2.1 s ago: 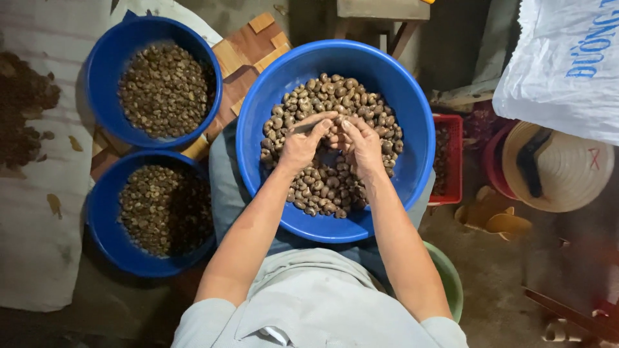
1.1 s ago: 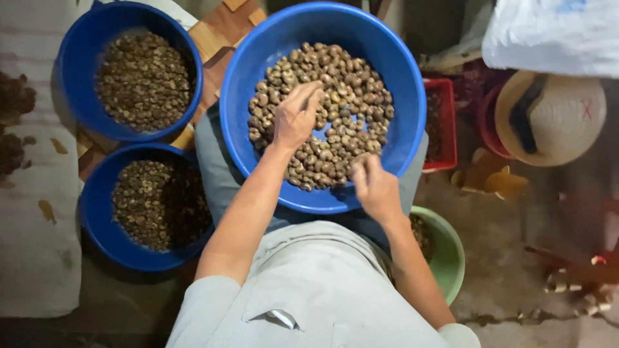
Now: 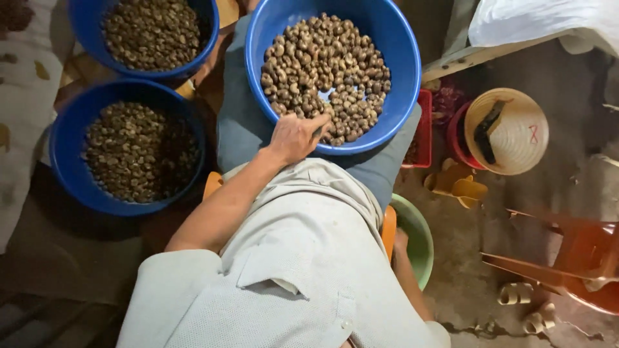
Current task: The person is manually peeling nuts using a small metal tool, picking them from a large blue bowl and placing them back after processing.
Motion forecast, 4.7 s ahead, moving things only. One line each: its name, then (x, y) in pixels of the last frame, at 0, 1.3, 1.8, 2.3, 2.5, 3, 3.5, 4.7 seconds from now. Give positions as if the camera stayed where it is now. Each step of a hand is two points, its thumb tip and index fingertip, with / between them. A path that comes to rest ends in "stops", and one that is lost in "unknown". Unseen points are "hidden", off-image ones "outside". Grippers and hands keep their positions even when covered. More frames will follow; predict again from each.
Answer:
large blue bowl of nuts: (333, 70) (333, 70) (333, 70) (336, 81) (343, 77) (359, 80) (356, 90) (367, 74)
small metal peeling knife: (317, 131) (311, 130) (272, 93) (233, 56) (231, 49) (239, 42) (243, 63) (244, 62)
left hand: (326, 121)/(333, 115) (319, 129)/(323, 115) (315, 110)/(319, 96) (250, 44)/(249, 53) (243, 33)/(252, 34) (251, 22)/(258, 22) (253, 48)/(258, 39) (255, 48)/(253, 36)
right hand: (397, 217)/(400, 225) (334, 311)/(288, 267) (331, 182)/(335, 152) (399, 111)/(408, 106) (409, 109)/(418, 101) (430, 122)/(437, 113) (430, 131)/(438, 122) (439, 124)/(450, 113)

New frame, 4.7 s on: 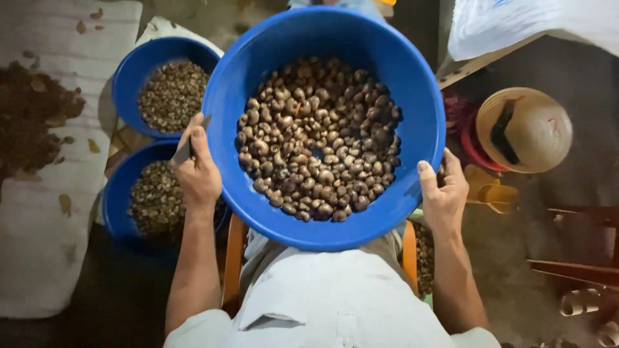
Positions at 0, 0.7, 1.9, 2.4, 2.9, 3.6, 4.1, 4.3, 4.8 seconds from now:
small metal peeling knife: (190, 143) (205, 129) (239, 153) (296, 176) (292, 177) (300, 185) (292, 181) (292, 185) (287, 174)
handful of brown cashew nuts: hidden hidden (304, 133) (337, 162) (337, 160) (339, 158) (340, 161) (339, 165) (335, 162)
left hand: (195, 130)/(199, 112) (218, 118)/(214, 109) (261, 141)/(276, 122) (318, 168)/(333, 150) (314, 170)/(329, 150) (321, 182)/(335, 160) (315, 177)/(328, 156) (319, 179)/(332, 161) (311, 169)/(324, 154)
right hand: (425, 164)/(437, 147) (417, 150)/(429, 130) (314, 130)/(307, 127) (340, 166)/(340, 147) (349, 164)/(352, 150) (342, 165)/(341, 152) (340, 172)/(342, 157) (339, 170)/(341, 155) (333, 164)/(337, 155)

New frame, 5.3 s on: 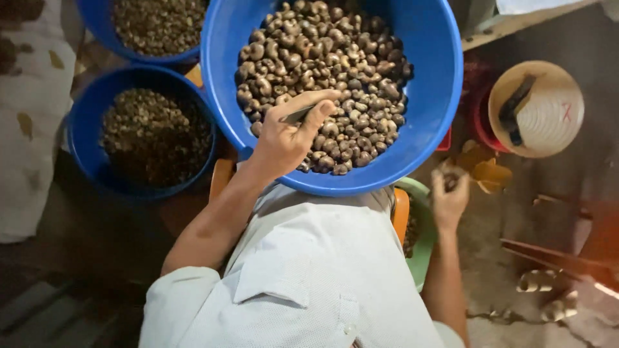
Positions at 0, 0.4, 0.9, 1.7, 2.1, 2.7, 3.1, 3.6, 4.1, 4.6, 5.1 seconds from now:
small metal peeling knife: (298, 114) (281, 107) (269, 103) (296, 139) (304, 141) (300, 141) (308, 140) (308, 147) (295, 151) (293, 136) (296, 129)
handful of brown cashew nuts: hidden hidden hidden (344, 123) (351, 123) (350, 118) (357, 121) (360, 122) (352, 133) (394, 137) hidden
left hand: (328, 107)/(343, 94) (309, 108)/(314, 92) (296, 95)/(308, 89) (333, 123)/(348, 116) (329, 137)/(347, 113) (321, 135)/(340, 113) (326, 135)/(347, 114) (329, 141)/(353, 122) (329, 143)/(347, 131) (321, 131)/(336, 118) (324, 126)/(339, 110)
right hand: (434, 174)/(445, 171) (463, 155)/(473, 147) (309, 120)/(313, 108) (341, 123)/(346, 99) (347, 132)/(354, 114) (351, 125)/(347, 108) (354, 128)/(355, 106) (350, 131)/(352, 105) (339, 143)/(345, 116) (386, 135)/(403, 120) (424, 191)/(435, 179)

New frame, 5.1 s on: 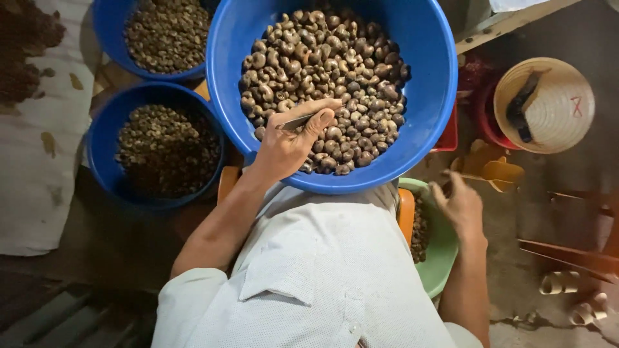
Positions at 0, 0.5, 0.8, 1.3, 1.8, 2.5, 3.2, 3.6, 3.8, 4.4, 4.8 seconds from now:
small metal peeling knife: (299, 122) (293, 121) (292, 122) (302, 140) (301, 140) (306, 147) (305, 142) (314, 149) (306, 146) (311, 148) (302, 138)
handful of brown cashew nuts: hidden hidden (331, 113) (349, 119) (349, 129) (358, 126) (355, 125) (360, 124) (361, 128) (360, 132) (428, 129)
left hand: (325, 117)/(340, 102) (321, 110)/(332, 98) (321, 106)/(332, 93) (324, 130)/(342, 110) (333, 133)/(347, 120) (334, 138)/(352, 120) (323, 136)/(347, 114) (341, 143)/(356, 126) (339, 142)/(355, 126) (342, 142)/(357, 124) (331, 129)/(343, 115)
right hand: (435, 188)/(445, 176) (340, 138)/(333, 120) (338, 125)/(332, 116) (349, 133)/(348, 99) (343, 139)/(348, 109) (356, 137)/(357, 107) (355, 131)/(352, 113) (357, 132)/(355, 109) (356, 140)/(356, 110) (356, 145)/(358, 114) (423, 135)/(447, 115)

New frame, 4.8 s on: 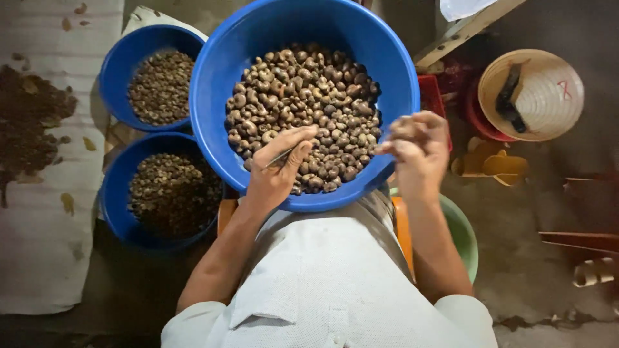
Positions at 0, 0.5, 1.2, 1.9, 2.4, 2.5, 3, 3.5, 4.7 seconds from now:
right hand: (399, 138)/(418, 115) (429, 212)/(449, 205) (350, 119)/(357, 110) (324, 148)/(321, 125) (323, 148)/(323, 129) (324, 147)/(323, 130) (327, 142)/(324, 136) (332, 140)/(327, 139) (330, 146)/(331, 128)

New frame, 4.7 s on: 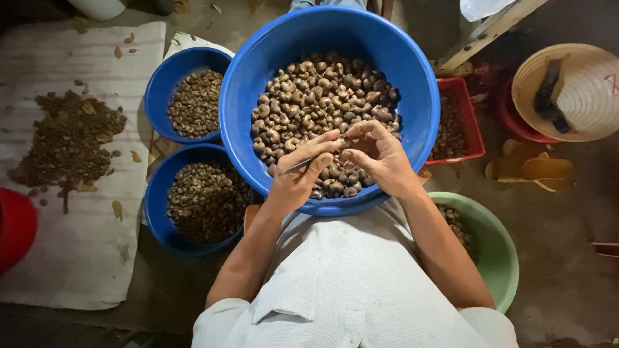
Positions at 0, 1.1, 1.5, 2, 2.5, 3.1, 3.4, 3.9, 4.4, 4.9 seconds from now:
handful of brown cashew nuts: hidden hidden hidden hidden (341, 134) (341, 142) (342, 140) (344, 143) (349, 143) (345, 147)
left hand: (324, 157)/(337, 142) (329, 151)/(333, 136) (335, 145)/(337, 138) (337, 142)/(340, 142) (318, 151)/(330, 133) (319, 153)/(329, 136) (319, 156)/(333, 141) (319, 156)/(330, 138) (330, 157)/(341, 143) (324, 157)/(337, 135)
right hand: (349, 151)/(350, 134) (478, 200)/(486, 180) (376, 120)/(374, 113) (371, 136)/(369, 126) (352, 144)/(352, 128) (344, 156)/(344, 130) (350, 149)/(342, 127) (349, 154)/(345, 129) (344, 157)/(346, 132) (349, 152)/(346, 138)

